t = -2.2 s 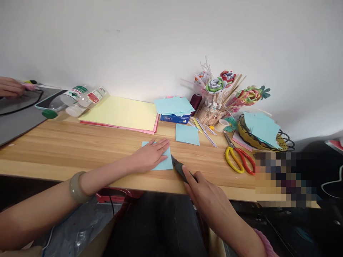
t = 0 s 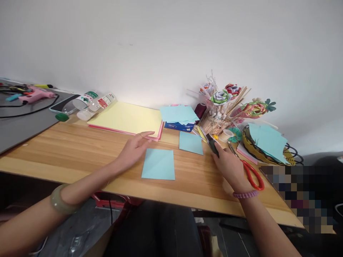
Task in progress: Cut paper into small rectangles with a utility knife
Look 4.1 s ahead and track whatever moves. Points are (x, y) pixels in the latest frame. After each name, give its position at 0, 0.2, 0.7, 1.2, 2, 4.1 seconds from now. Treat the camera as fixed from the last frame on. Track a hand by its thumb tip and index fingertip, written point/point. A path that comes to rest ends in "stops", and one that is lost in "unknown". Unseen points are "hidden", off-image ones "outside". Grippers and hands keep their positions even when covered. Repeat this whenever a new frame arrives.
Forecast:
dark utility knife: (214, 147) (210, 144) (218, 153) stops
light blue paper piece: (159, 164) (159, 164) (160, 163) (169, 157) (168, 166) (197, 142)
left hand: (152, 139)/(155, 133) (148, 152)/(151, 146) (152, 174)/(151, 153) (152, 161)/(155, 153) (161, 160)/(164, 149) (187, 135)/(187, 135)
right hand: (215, 153)/(216, 145) (208, 151)/(208, 143) (167, 165)/(166, 153) (175, 168)/(179, 164) (180, 171)/(183, 152) (223, 207)/(215, 193)

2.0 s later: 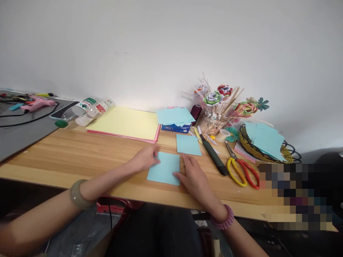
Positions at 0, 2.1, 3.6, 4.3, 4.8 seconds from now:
light blue paper piece: (165, 168) (193, 142) (189, 135) (194, 136) (199, 138)
light blue paper square: hidden hidden (190, 137) (193, 142) (194, 147)
left hand: (158, 162)/(161, 152) (182, 137)/(183, 136) (182, 142)/(180, 132) unknown
right hand: (177, 172)/(179, 154) (220, 207)/(212, 193) (192, 141)/(192, 135) (204, 135)/(206, 133) (206, 138)/(209, 137)

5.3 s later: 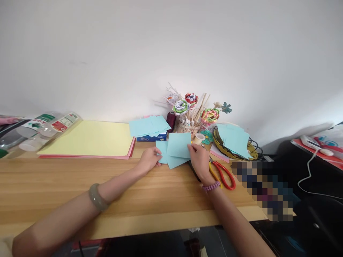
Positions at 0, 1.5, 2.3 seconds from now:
light blue paper piece: (179, 145) (157, 193) (157, 188)
left hand: (165, 154)/(163, 152) (149, 206)/(153, 209) (145, 184)/(144, 182)
right hand: (186, 145)/(188, 143) (170, 210)/(164, 209) (169, 190)/(173, 182)

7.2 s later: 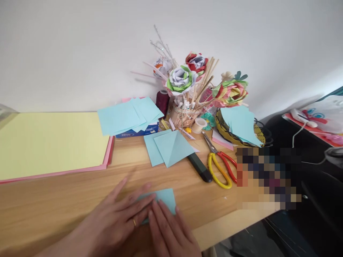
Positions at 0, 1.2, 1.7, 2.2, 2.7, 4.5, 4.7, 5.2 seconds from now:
dark utility knife: (199, 166) (199, 166) (199, 166) (199, 166) (188, 155) outside outside outside
light blue paper piece: (158, 204) (156, 208) (150, 209) (155, 214) (142, 209) (134, 228) (132, 230) (135, 224)
left hand: (144, 215)/(155, 208) (120, 241)/(144, 225) (106, 248)/(132, 233) (143, 224)/(164, 226) (140, 232)/(158, 215) outside/(144, 236) (133, 253)/(146, 223) (137, 246)/(150, 209)
right hand: (167, 243)/(151, 212) outside/(168, 217) (177, 245)/(168, 217) (184, 211)/(176, 194) (190, 156)/(192, 142) outside outside outside

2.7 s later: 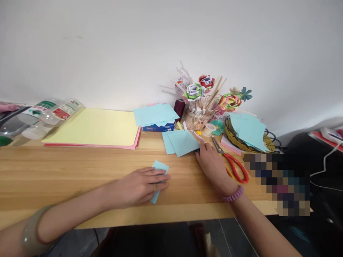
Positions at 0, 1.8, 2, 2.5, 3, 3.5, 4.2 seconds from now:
dark utility knife: (198, 152) (175, 233) (175, 234) (175, 231) (176, 228) (175, 225) (174, 206)
light blue paper piece: (159, 180) (153, 188) (152, 189) (152, 188) (153, 188) (152, 188) (150, 177)
left hand: (156, 195)/(169, 187) (149, 208)/(159, 197) (153, 199)/(161, 189) (153, 202)/(164, 182) (153, 202)/(164, 182) (155, 202)/(165, 183) (154, 187)/(157, 168)
right hand: (199, 152)/(201, 141) outside/(177, 232) outside/(177, 232) outside/(175, 228) outside/(177, 226) (192, 252)/(175, 221) (185, 224)/(174, 200)

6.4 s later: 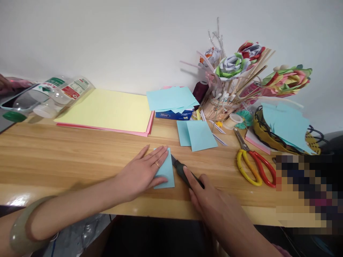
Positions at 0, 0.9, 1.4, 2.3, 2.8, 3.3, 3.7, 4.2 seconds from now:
dark utility knife: (184, 173) (228, 155) (228, 142) (235, 160) stops
light blue paper piece: (165, 168) (164, 168) (149, 149) (147, 153) stops
light blue paper square: (202, 135) (202, 135) (202, 135) (183, 193) (181, 185) (181, 182) stops
left hand: (167, 180)/(171, 152) (161, 182)/(174, 172) (157, 176)/(165, 171) (170, 203)/(177, 199) (167, 198)/(172, 196) (166, 182)/(156, 198) (168, 175)/(159, 186) (162, 172)/(164, 172)
right hand: (195, 190)/(186, 169) (230, 167)/(231, 151) (225, 150)/(228, 139) (209, 211)/(201, 212) (203, 198)/(200, 191) (197, 183)/(205, 169) (195, 180)/(206, 166) (194, 179)/(197, 175)

